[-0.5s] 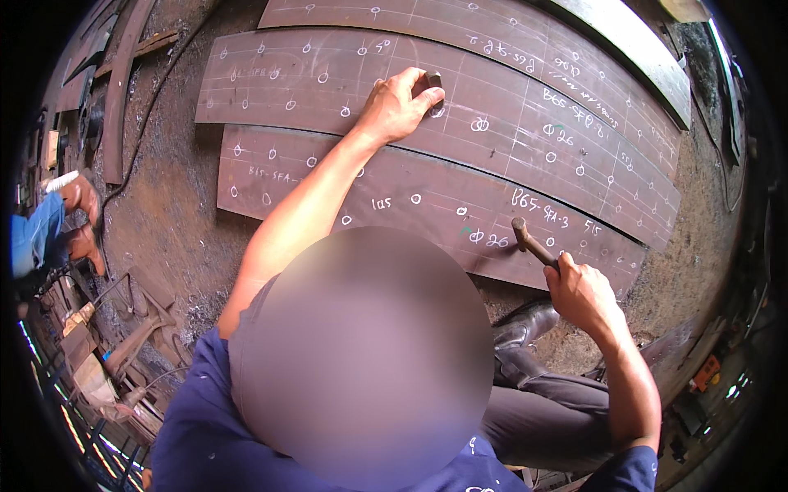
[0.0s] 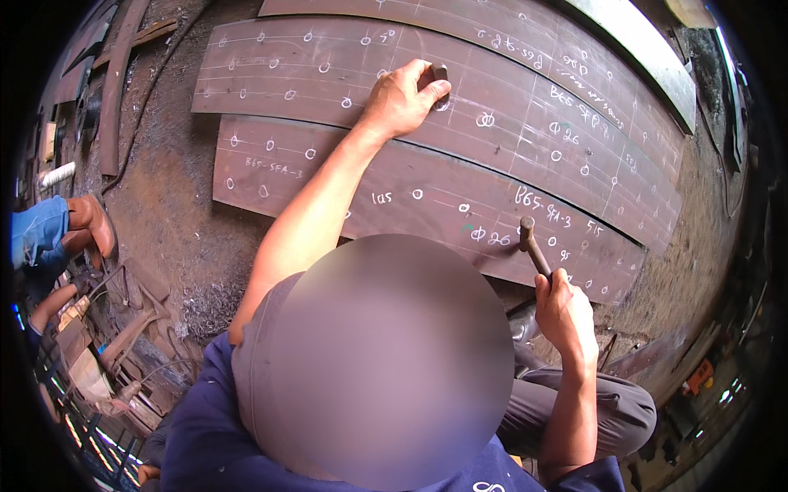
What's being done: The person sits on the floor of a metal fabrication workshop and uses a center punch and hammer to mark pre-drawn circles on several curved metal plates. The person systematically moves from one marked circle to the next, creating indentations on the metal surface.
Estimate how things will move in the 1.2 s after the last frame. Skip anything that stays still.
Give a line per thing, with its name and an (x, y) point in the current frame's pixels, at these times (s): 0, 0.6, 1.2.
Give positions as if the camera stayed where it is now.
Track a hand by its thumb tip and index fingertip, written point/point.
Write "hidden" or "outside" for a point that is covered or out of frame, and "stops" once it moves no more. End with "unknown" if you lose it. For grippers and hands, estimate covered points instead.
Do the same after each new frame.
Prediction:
small hammer with dark handle: (536, 252) (533, 253) (530, 235)
left hand: (450, 85)/(434, 78) (449, 88)/(434, 77) (451, 104)/(443, 84)
right hand: (541, 280)/(554, 292) (540, 280)/(552, 292) (533, 264)/(543, 267)

